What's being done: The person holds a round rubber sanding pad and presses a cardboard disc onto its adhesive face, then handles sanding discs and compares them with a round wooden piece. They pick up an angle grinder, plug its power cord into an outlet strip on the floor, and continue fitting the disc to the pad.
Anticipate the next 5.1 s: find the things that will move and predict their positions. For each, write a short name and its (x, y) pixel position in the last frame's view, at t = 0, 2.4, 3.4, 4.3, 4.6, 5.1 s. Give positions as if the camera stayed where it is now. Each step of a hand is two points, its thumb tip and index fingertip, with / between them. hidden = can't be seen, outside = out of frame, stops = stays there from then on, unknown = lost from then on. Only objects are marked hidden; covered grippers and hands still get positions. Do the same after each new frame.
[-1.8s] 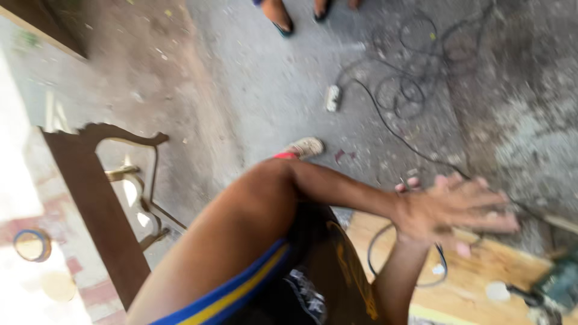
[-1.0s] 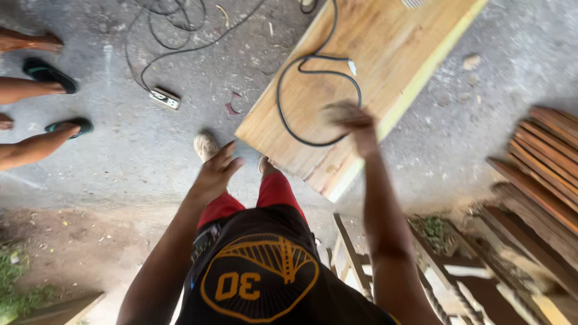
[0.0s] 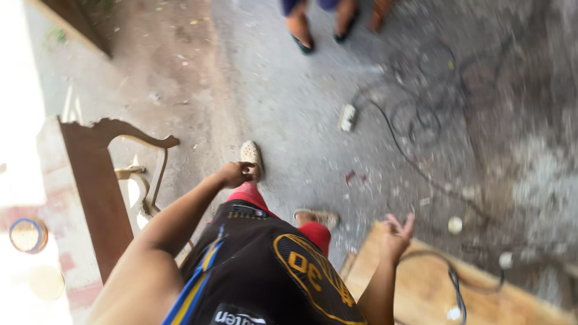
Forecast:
round rubber sanding pad with brown adhesive face: hidden outside outside (168, 179) (276, 290) outside
maroon sanding disc with cream back: hidden outside outside (214, 83) (309, 214) (544, 256)
left hand: (259, 178)/(258, 163) outside outside (235, 35)/(230, 94) (318, 157)/(311, 209) (568, 209)/(558, 258)
right hand: (392, 213)/(424, 208) outside outside (151, 151)/(150, 258) (247, 265)/outside outside

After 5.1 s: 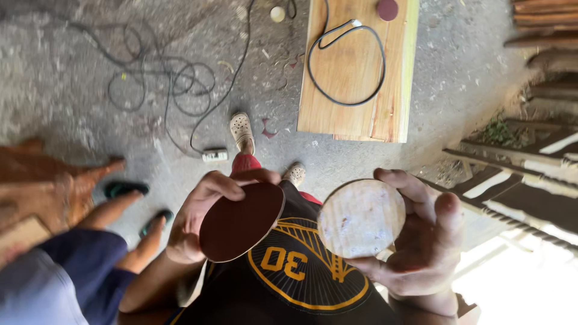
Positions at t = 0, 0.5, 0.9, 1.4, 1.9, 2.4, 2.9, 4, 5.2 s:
round rubber sanding pad with brown adhesive face: (361, 218) (312, 65) (326, 45) (479, 26) (469, 45) (444, 54) (434, 45) (389, 67) (419, 58)
maroon sanding disc with cream back: (241, 221) (265, 71) (290, 65) (323, 21) (340, 10) outside (292, 1) (332, 25) (293, 6)
left hand: (196, 247)/(241, 191) (252, 113)/(266, 60) (288, 70)/(299, 52) (270, 4)/(343, 2) outside outside (245, 20)/outside (338, 86)/(342, 14) outside
right hand: (345, 266)/(438, 193) (304, 119)/(372, 2) (322, 95)/outside (512, 56)/outside (527, 57)/(456, 9) (509, 73)/(433, 5) (484, 56)/(427, 11) (444, 51)/(375, 36) (469, 62)/(418, 21)

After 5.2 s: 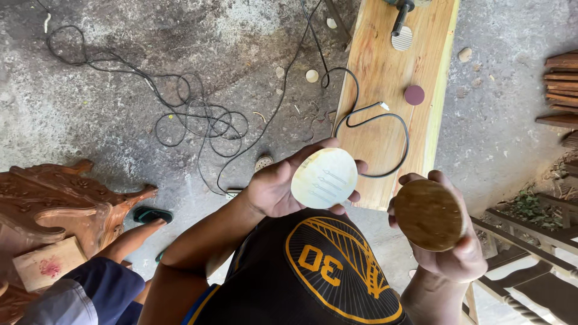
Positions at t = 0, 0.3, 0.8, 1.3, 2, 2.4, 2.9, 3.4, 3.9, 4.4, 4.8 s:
round rubber sanding pad with brown adhesive face: (428, 215) (379, 190) (358, 176) (406, 184) (376, 201) (367, 203) (402, 198) (400, 199) (402, 145) (350, 76) outside
maroon sanding disc with cream back: (324, 178) (331, 179) (324, 191) (330, 186) (343, 156) (348, 172) (311, 157) (298, 153) (226, 132) (191, 108) outside
left hand: (282, 170)/(334, 142) (303, 182)/(340, 159) (311, 184)/(340, 164) (328, 223)/(336, 172) (339, 199)/(364, 168) (335, 209)/(361, 182) (289, 152)/(323, 138) (268, 152)/(303, 125) (190, 128)/(242, 118) (149, 96)/(208, 84) outside
right hand: (469, 241)/(430, 176) (360, 211)/(397, 165) (347, 193)/(364, 147) (435, 183)/(391, 147) (415, 188)/(362, 182) (403, 188)/(357, 182) (453, 200)/(388, 175) (443, 216)/(392, 173) (449, 148)/(388, 124) (384, 69)/(347, 52) outside

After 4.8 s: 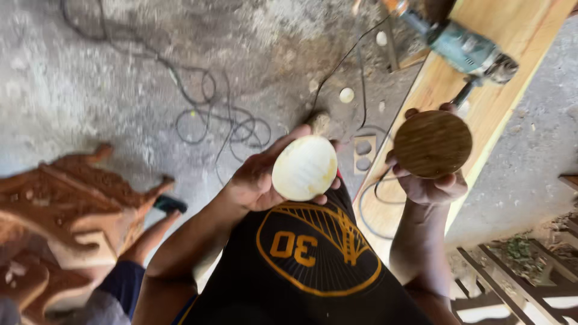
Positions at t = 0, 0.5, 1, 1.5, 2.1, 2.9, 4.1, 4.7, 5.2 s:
round rubber sanding pad with brown adhesive face: (433, 144) (487, 75) outside (510, 7) (517, 43) (506, 75) (466, 73) (543, 43) (560, 6)
maroon sanding disc with cream back: (305, 168) (404, 19) outside outside outside outside outside outside outside
left hand: (262, 176)/(303, 132) (379, 14)/(412, 7) outside outside outside (466, 15)/outside (461, 15)/outside outside outside
right hand: (454, 179)/(447, 108) (508, 116)/(515, 33) (523, 7)/outside (554, 33)/outside (575, 68)/(527, 20) (560, 105)/(516, 50) (521, 84)/(468, 46) (531, 48)/(558, 40) (501, 17)/outside

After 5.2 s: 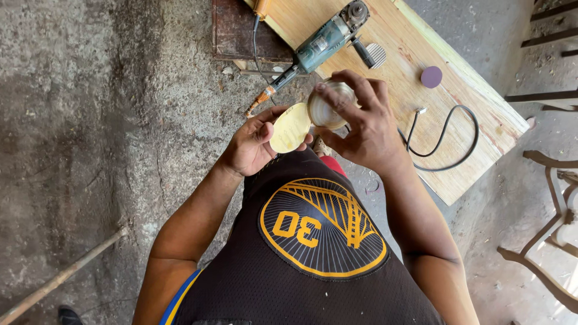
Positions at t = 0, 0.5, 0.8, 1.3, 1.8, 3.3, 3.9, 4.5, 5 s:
round rubber sanding pad with brown adhesive face: (331, 105) (381, 109) (406, 129) (381, 164) (342, 178) (329, 137) (341, 146) (386, 195) outside
maroon sanding disc with cream back: (290, 128) (277, 129) (277, 158) (265, 190) (298, 149) (286, 124) (273, 114) (292, 150) (249, 126)
left hand: (266, 127)/(291, 109) (235, 130)/(294, 112) (212, 162)/(292, 122) (174, 218)/(299, 154) (312, 198)/(324, 149) (291, 161)/(293, 125) (284, 142)/(291, 116) (280, 182)/(291, 129) (254, 93)/(279, 119)
right hand: (319, 130)/(312, 86) (375, 134)/(379, 84) (441, 145)/(405, 101) (436, 156)/(361, 127) (372, 141)/(316, 156) (355, 113)/(310, 126) (368, 121)/(319, 134) (443, 179)/(351, 172) outside/(434, 296)

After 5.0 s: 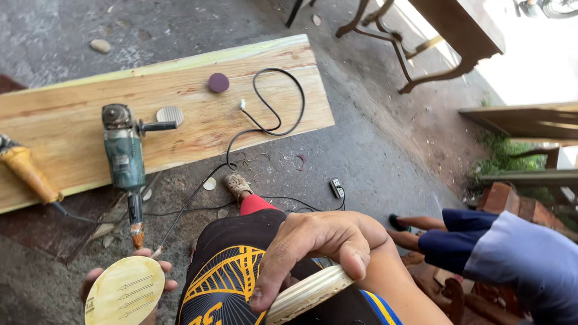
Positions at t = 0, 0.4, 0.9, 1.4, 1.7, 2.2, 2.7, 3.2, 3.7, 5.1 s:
round rubber sanding pad with brown adhesive face: (310, 292) (325, 278) (299, 170) (198, 201) (180, 195) (91, 236) (98, 264) (105, 262) (110, 262) (120, 258)
maroon sanding disc with cream back: (125, 292) (154, 268) (125, 305) (111, 272) (107, 246) (96, 246) (91, 283) (97, 281) (102, 280) (97, 251)
left hand: (89, 275)/(145, 252) (102, 294)/(127, 245) outside/(91, 295) (148, 299)/(89, 259) (147, 255)/(108, 248) (69, 277)/(84, 234) (82, 286)/(93, 248) (90, 284)/(99, 246) (93, 283)/(104, 244) (96, 285)/(106, 252)
right hand: (367, 268)/(264, 296) (383, 253)/(291, 270) (327, 141)/(265, 158) (214, 183)/(176, 185) (185, 176)/(158, 182) (119, 249)/(66, 220) (120, 282)/(48, 277) (129, 280)/(58, 273) (136, 278)/(62, 271) (138, 257)/(90, 210)

